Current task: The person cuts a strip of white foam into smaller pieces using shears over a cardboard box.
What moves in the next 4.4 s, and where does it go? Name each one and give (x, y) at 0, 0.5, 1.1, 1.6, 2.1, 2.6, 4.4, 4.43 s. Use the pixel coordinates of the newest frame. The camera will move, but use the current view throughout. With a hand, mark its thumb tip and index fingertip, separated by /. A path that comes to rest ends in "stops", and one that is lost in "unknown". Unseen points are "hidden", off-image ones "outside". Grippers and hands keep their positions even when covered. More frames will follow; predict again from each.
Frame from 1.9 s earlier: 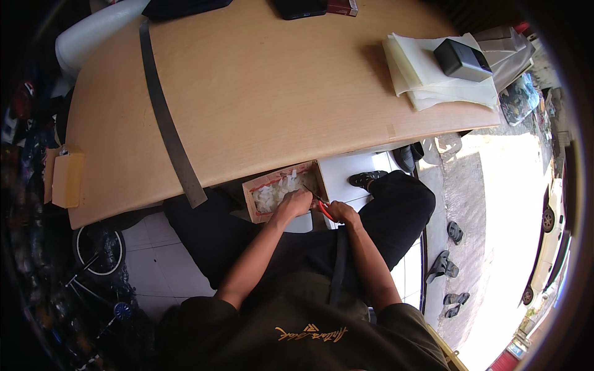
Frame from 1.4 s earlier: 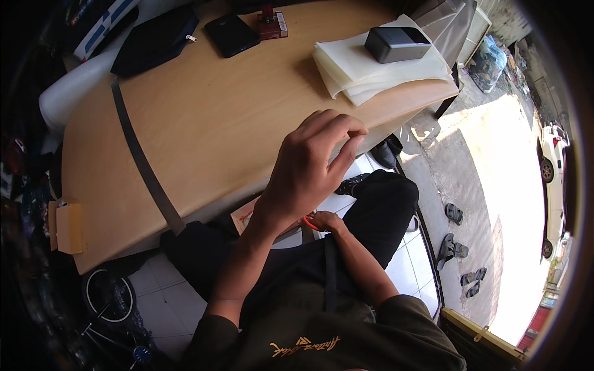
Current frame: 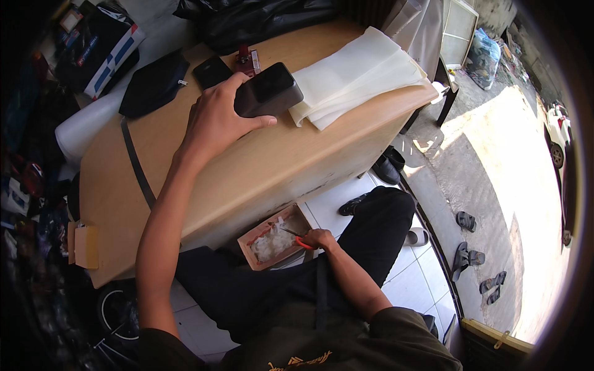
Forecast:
black and grey power bank: (269, 91) (270, 53) (299, 53) (308, 52) (308, 52) hidden (355, 64) (356, 65)
white foam sheet: (348, 72) (348, 72) (348, 72) (348, 72) (356, 68) (334, 25) (289, 55) (289, 55)
left hand: (276, 123)/(250, 81) (278, 74)/(248, 45) (303, 71)/(283, 53) (320, 58)/(296, 39) (348, 80)/(329, 59) (310, 30)/(313, 22) (359, 73)/(345, 51) (359, 74)/(345, 51)

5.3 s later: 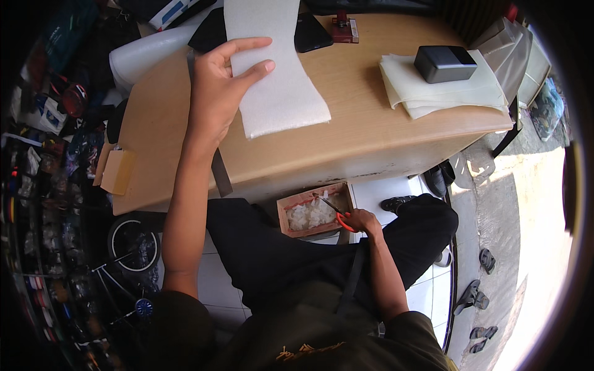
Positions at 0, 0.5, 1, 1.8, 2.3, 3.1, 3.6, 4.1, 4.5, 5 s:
orange-handled shears: (339, 213) (351, 244) (334, 247) (332, 247) (324, 247) (323, 250) (322, 251) (320, 247) stops
white foam sheet: (274, 65) (261, 147) (249, 147) (254, 142) (255, 153) (256, 163) (257, 166) (261, 168) (260, 170) (264, 176)
left hand: (276, 71)/(268, 52) (265, 160)/(251, 135) (268, 174)/(260, 148) (279, 189)/(284, 177) (282, 196)/(284, 189) (284, 212)/(287, 205) (281, 209)/(283, 203) (286, 214)/(288, 207) (282, 210)/(283, 201) (287, 224)/(289, 216)
right hand: (340, 218)/(353, 221) (351, 276)/(355, 266) (324, 285)/(336, 269) (321, 285)/(335, 268) (305, 285)/(325, 267) (299, 291)/(326, 270) (299, 278)/(330, 276) (296, 279)/(324, 270) (300, 276)/(325, 272) (298, 270)/(325, 269)

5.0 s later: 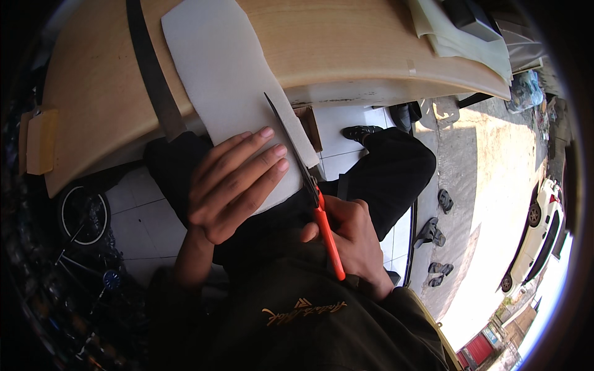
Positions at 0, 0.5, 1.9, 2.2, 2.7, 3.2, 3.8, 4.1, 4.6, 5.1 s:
orange-handled shears: (316, 192) (326, 203) (322, 190) (322, 186) (320, 187) (320, 186) (319, 180) (317, 177) (315, 171) (313, 178)
white foam sheet: (237, 97) (242, 111) (257, 104) (264, 104) (256, 109) (261, 112) (261, 120) (259, 124) (264, 128) (266, 125)
left hand: (277, 172)/(282, 159) (216, 155)/(245, 136) (280, 128)/(277, 116) (290, 133)/(289, 123) (276, 120)/(272, 111) (274, 121)/(270, 109) (279, 122)/(277, 114) (273, 108)/(271, 101) (278, 120)/(276, 109) (277, 136)/(298, 104)
right hand: (294, 233)/(322, 224) (303, 245)/(335, 233) (302, 228)/(325, 211) (299, 226)/(323, 210) (300, 227)/(323, 211) (303, 220)/(320, 210) (297, 215)/(325, 209) (293, 217)/(326, 209) (292, 212)/(325, 208) (293, 213)/(316, 209)

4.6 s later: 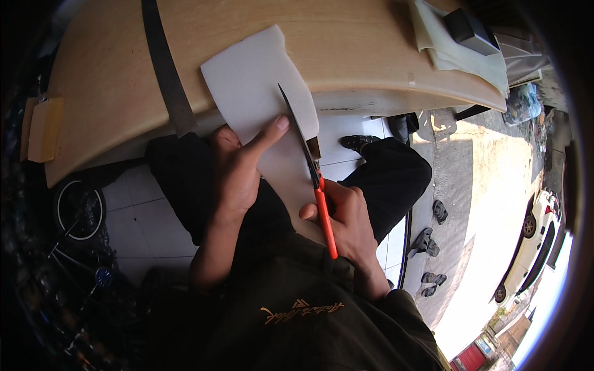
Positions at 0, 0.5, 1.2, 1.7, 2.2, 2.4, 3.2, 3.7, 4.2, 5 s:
orange-handled shears: (316, 174) (315, 181) (311, 178) (314, 177) (317, 168) (319, 164) (317, 154) (331, 156) (371, 175) (258, 78)
white foam sheet: (271, 130) (273, 128) (273, 130) (280, 139) (283, 145) (283, 144) (279, 155) (286, 168) (292, 185) (193, 177)
narrow white foam strip: hidden hidden hidden hidden hidden hidden hidden hidden (335, 162) (210, 115)
left hand: (285, 123)/(283, 112) (283, 137)/(303, 109) (287, 152)/(311, 122) (302, 164)/(317, 135) (296, 157)/(298, 137) (298, 162)/(300, 141) (293, 181)/(294, 149) (294, 192)/(297, 168) (293, 214)/(303, 188) (228, 197)/(209, 160)
right hand: (293, 212)/(324, 210) (295, 213)/(315, 211) (289, 211)/(306, 208) (297, 213)/(312, 209) (297, 215)/(312, 201) (299, 204)/(313, 199) (301, 195)/(308, 191) (310, 198)/(323, 190) (314, 192)/(345, 198) (212, 130)/(244, 124)

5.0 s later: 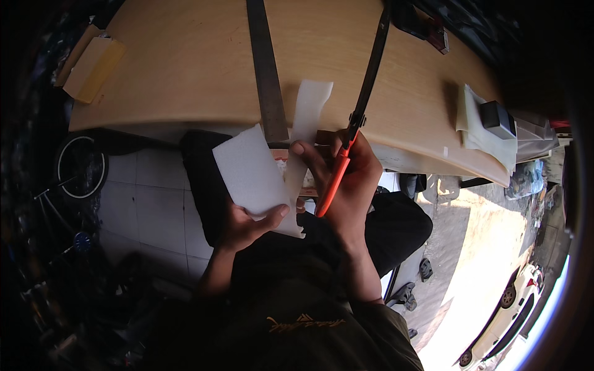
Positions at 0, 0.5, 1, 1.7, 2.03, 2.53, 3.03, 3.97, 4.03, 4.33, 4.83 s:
orange-handled shears: (355, 122) (318, 104) (333, 94) (306, 84) (312, 81) (295, 79) (297, 73) (326, 93) (326, 93) (326, 100) (347, 115)
white foam sheet: (257, 181) (255, 178) (252, 170) (231, 117) (229, 101) (234, 80) (239, 87) (247, 77) (248, 78) (250, 72) (253, 76)
narrow white foam strip: (303, 134) (288, 123) (290, 116) (271, 102) (274, 97) (272, 91) (271, 90) (300, 104) (300, 105) (300, 111) (313, 123)
long metal ruler: (265, 60) (265, 60) (265, 60) (265, 60) (265, 60) (265, 60) (250, 32) (243, 39) (244, 39) (245, 34) (257, 77)
left hand: (286, 209)/(277, 171) (278, 199)/(270, 164) (242, 166)/(249, 160) (227, 93)/(212, 100) (229, 53)/(215, 66) (234, 27)/(212, 24) (257, 31)/(234, 13) (255, 32)/(249, 10) (254, 31)/(249, 10) (254, 28)/(250, 8) (262, 49)/(258, 42)
right hand: (302, 147)/(330, 153) (291, 138)/(311, 145) (288, 131)/(318, 138) (276, 127)/(299, 131) (277, 125)/(302, 130) (277, 125)/(299, 129) (279, 123)/(300, 125) (307, 135)/(326, 140) (307, 134)/(326, 139) (306, 139)/(327, 145) (317, 148)/(341, 159)

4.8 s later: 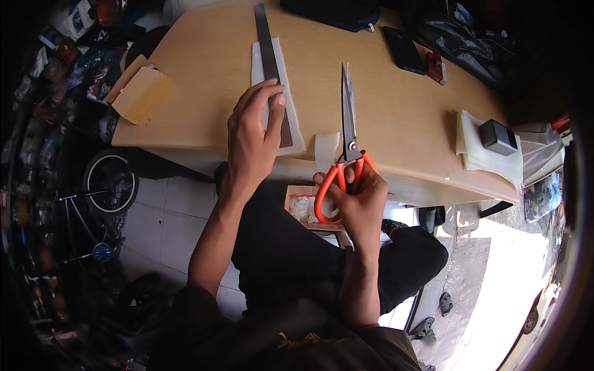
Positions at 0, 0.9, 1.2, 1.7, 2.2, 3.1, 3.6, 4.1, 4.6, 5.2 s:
orange-handled shears: (352, 148) (378, 237) (351, 230) (346, 233) (358, 234) (358, 254) (356, 238) (351, 226) (346, 225) (343, 224)
narrow white foam strip: (325, 156) (316, 216) (333, 246) (317, 269) (287, 245) (286, 209) (277, 223) (272, 224) (266, 226) (264, 227)
left hand: (283, 97)/(279, 90) (305, 179)/(320, 185) (321, 237)/(309, 237) (326, 223)/(330, 222) (313, 207)/(315, 208) (283, 211)/(286, 215) (333, 203)/(335, 206) (331, 197)/(333, 199) (331, 203)/(333, 205) (328, 205)/(329, 210)
right hand: (328, 177)/(348, 185) (369, 247)/(362, 253) (351, 236)/(333, 250) (328, 245)/(326, 248) (347, 245)/(349, 253) (340, 275)/(362, 252) (346, 254)/(358, 248) (343, 237)/(354, 238) (342, 234)/(349, 234) (340, 229)/(347, 238)

